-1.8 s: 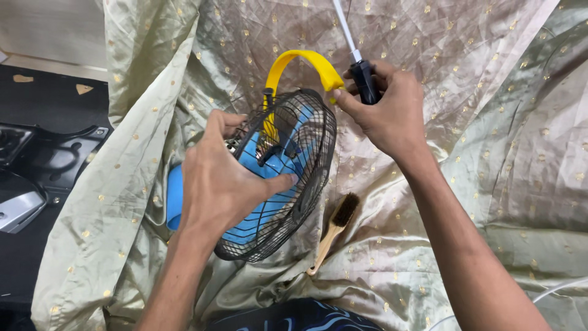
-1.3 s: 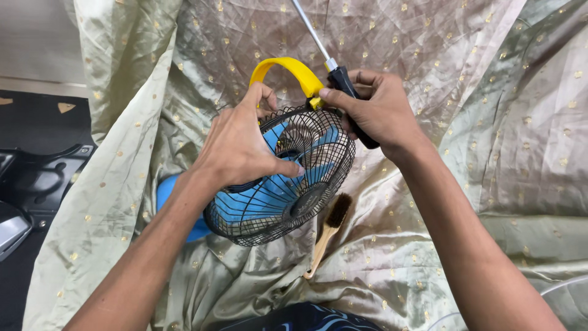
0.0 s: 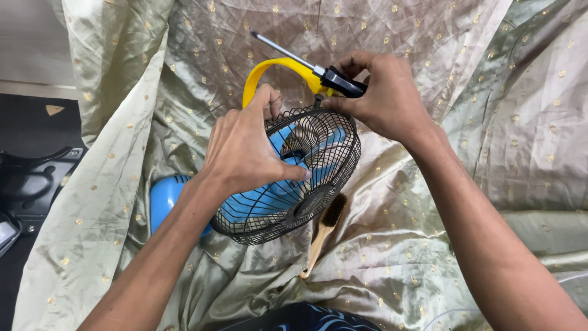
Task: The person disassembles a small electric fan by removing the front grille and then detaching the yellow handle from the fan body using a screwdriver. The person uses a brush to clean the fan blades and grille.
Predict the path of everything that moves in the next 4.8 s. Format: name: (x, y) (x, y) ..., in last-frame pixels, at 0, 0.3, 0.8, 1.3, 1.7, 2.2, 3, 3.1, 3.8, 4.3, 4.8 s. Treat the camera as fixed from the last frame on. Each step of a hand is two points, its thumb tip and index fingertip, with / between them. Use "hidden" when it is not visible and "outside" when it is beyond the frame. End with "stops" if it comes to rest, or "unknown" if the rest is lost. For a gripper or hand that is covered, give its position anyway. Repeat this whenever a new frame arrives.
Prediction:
small fan with blue blades and black wire grille: (287, 176) (285, 177) (266, 187) (274, 176) (283, 165) (281, 157) (282, 150) (281, 149) (279, 151) (284, 145) (286, 144)
curved yellow fan handle: (268, 63) (252, 52) (247, 58) (255, 57) (260, 57) (265, 53) (257, 46) stops
black-handled screwdriver: (327, 76) (338, 82) (327, 81) (344, 56) (328, 49) (321, 50) (322, 42) (319, 42) (312, 47) (319, 41) (330, 38)
left hand: (304, 172)/(272, 111) (303, 170)/(268, 112) (286, 181)/(249, 124) (295, 165)/(258, 108) (304, 154)/(268, 94) (304, 143)/(263, 83) (301, 132)/(263, 46) (301, 132)/(261, 46) (301, 132)/(263, 46) (303, 129)/(266, 48) (304, 132)/(267, 52)
right hand: (327, 104)/(338, 74) (329, 86)/(333, 92) (316, 65)/(309, 87) (317, 68)/(326, 69) (320, 77)/(325, 64) (313, 81)/(322, 71) (309, 70)/(316, 61) (309, 71)/(317, 63) (299, 71)/(320, 65) (310, 66)/(316, 57) (316, 69)/(324, 51)

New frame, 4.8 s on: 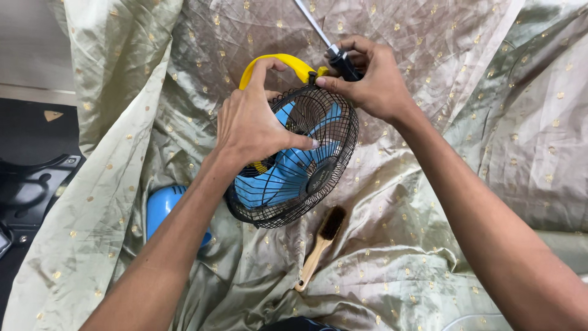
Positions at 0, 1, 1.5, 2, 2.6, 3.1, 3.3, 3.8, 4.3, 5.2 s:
small fan with blue blades and black wire grille: (291, 156) (295, 150) (293, 150) (292, 152) (293, 152) (291, 155) (293, 153) (299, 145) (289, 126) (287, 122)
curved yellow fan handle: (268, 59) (265, 51) (263, 52) (265, 50) (263, 51) (256, 55) (256, 56) (273, 46) (259, 34) (247, 56)
black-handled screwdriver: (336, 54) (341, 38) (340, 33) (334, 34) (328, 52) (335, 61) (355, 61) (342, 198) (326, 190) (328, 189)
left hand: (309, 144)/(275, 67) (313, 135)/(276, 69) (312, 134)/(274, 65) (314, 136)/(276, 67) (315, 136)/(278, 70) (313, 142)/(281, 76) (313, 140)/(280, 75) (318, 126)/(283, 62) (297, 81)/(260, 37) (286, 21)/(301, 24)
right hand: (322, 84)/(330, 67) (318, 51)/(329, 58) (313, 64)/(324, 50) (306, 72)/(327, 63) (307, 76)/(326, 79) (321, 73)/(325, 83) (339, 72)/(345, 85) (351, 164)/(333, 176) (341, 158)/(316, 168) (342, 152)/(316, 158)

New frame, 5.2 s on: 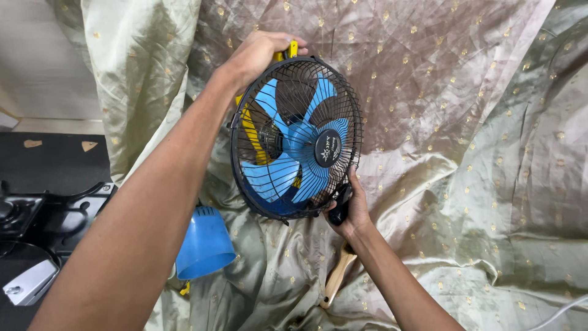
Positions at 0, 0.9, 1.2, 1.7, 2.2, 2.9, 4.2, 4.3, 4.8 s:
small fan with blue blades and black wire grille: (296, 138) (297, 138) (295, 137) (299, 138) (300, 142) (291, 141) (315, 145) (310, 151) (288, 151)
curved yellow fan handle: (253, 78) (239, 76) (235, 78) (239, 79) (237, 80) (234, 75) (238, 93) (239, 96) (247, 73)
black-handled screwdriver: (341, 202) (350, 205) (346, 202) (346, 204) (346, 208) (355, 218) (377, 249) (370, 248) (344, 223)
left hand: (287, 42)/(303, 42) (262, 61)/(288, 32) (268, 61)/(291, 33) (278, 55)/(299, 32) (280, 52)/(297, 33) (279, 51)/(280, 28) (291, 53)/(269, 36) (290, 54)/(268, 36) (276, 37)/(258, 34)
right hand: (353, 163)/(328, 171) (356, 153)/(337, 181) (360, 158)/(336, 176) (361, 164)/(337, 179) (359, 169)/(337, 180) (356, 167)/(338, 195) (374, 187)/(361, 213) (376, 186)/(355, 210) (359, 180)/(331, 199)

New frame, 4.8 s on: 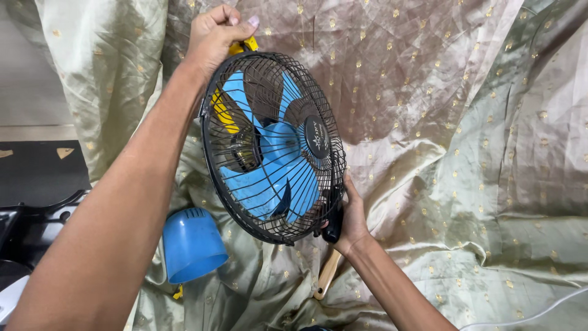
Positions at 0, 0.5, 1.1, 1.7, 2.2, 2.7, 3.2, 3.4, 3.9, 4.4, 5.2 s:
small fan with blue blades and black wire grille: (273, 147) (264, 153) (265, 145) (276, 132) (281, 157) (284, 183) (287, 201) stops
curved yellow fan handle: (225, 69) (220, 73) (222, 73) (223, 83) (244, 89) (244, 82) (247, 94) (247, 94) (245, 92) (249, 95) (247, 96)
black-handled screwdriver: (334, 217) (321, 220) (317, 215) (350, 222) (332, 221) (353, 217) (349, 104) (330, 102) (309, 105) (311, 105) (314, 108)
left hand: (253, 29)/(234, 27) (242, 38)/(221, 41) (251, 31)/(254, 49) (254, 14)/(260, 31) (269, 58)/(277, 81) (290, 96)/(292, 114) (288, 107)/(306, 125) (279, 107)/(298, 117) (261, 65)/(284, 90) (269, 74)/(279, 89) (268, 74)/(272, 91)
right hand: (347, 173)/(320, 194) (335, 178)/(304, 193) (333, 171)/(306, 189) (357, 164)/(330, 183) (346, 179)/(316, 200) (336, 205)/(338, 212) (320, 119)/(332, 116) (308, 121)/(316, 113) (304, 122)/(306, 123) (310, 139)/(304, 137) (308, 132)/(302, 141)

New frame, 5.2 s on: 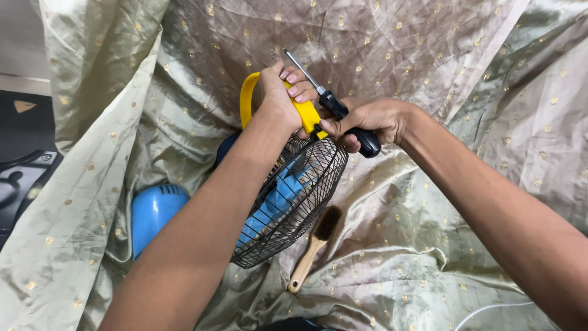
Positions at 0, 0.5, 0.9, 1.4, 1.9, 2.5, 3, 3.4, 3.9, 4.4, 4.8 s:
small fan with blue blades and black wire grille: (283, 199) (282, 203) (284, 209) (286, 205) (282, 207) (284, 206) (277, 193) (279, 193) (289, 189) (295, 195) (295, 193)
curved yellow fan handle: (254, 77) (251, 78) (254, 81) (249, 85) (235, 88) (235, 91) (235, 93) (238, 94) (253, 99) (260, 122) (252, 116)
black-handled screwdriver: (331, 103) (332, 101) (332, 110) (334, 115) (326, 115) (324, 120) (327, 125) (347, 128) (385, 179) (364, 205) (360, 217)
left hand: (280, 57)/(283, 77) (286, 43)/(281, 76) (299, 49)/(293, 79) (301, 57)/(298, 82) (276, 58)/(276, 82) (282, 65)/(280, 85) (287, 68)/(283, 84) (288, 73)/(283, 85) (285, 78)/(281, 85) (262, 105)/(257, 103) (265, 108)/(256, 105)
right hand: (322, 127)/(312, 135) (321, 134)/(321, 137) (325, 150)/(331, 142) (329, 151)/(329, 139) (326, 143)/(327, 136) (327, 151)/(331, 146) (323, 147)/(331, 147) (331, 143)/(331, 142) (365, 175)/(366, 184) (352, 201)/(357, 192) (293, 170)/(291, 160)

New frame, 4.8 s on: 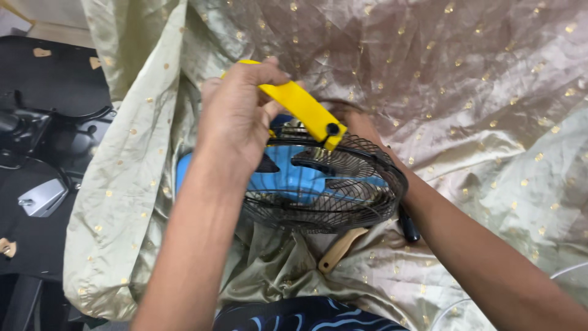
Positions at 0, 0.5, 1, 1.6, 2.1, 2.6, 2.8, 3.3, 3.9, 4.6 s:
small fan with blue blades and black wire grille: (308, 179) (306, 165) (295, 180) (296, 177) (299, 177) (299, 175) (297, 172) (305, 170) (305, 171) (307, 175)
curved yellow fan handle: (262, 81) (251, 48) (261, 69) (261, 62) (259, 64) (259, 61) (254, 58) (255, 58) (258, 58) (267, 73)
left hand: (277, 71)/(269, 66) (302, 46)/(263, 55) (298, 65)/(285, 57) (310, 59)/(308, 57) (314, 60)/(315, 61) (322, 57)/(317, 63) (327, 48)/(316, 62) (318, 45)/(312, 52) (322, 42)/(315, 50) (335, 108)/(328, 85)
right hand: (330, 140)/(331, 128) (334, 148)/(332, 136) (401, 105)/(402, 93) (365, 128)/(364, 110) (352, 124)/(368, 110) (350, 133)/(359, 114) (348, 126)/(353, 103) (361, 114)/(337, 82) (354, 122)/(348, 100) (344, 127)/(363, 101)

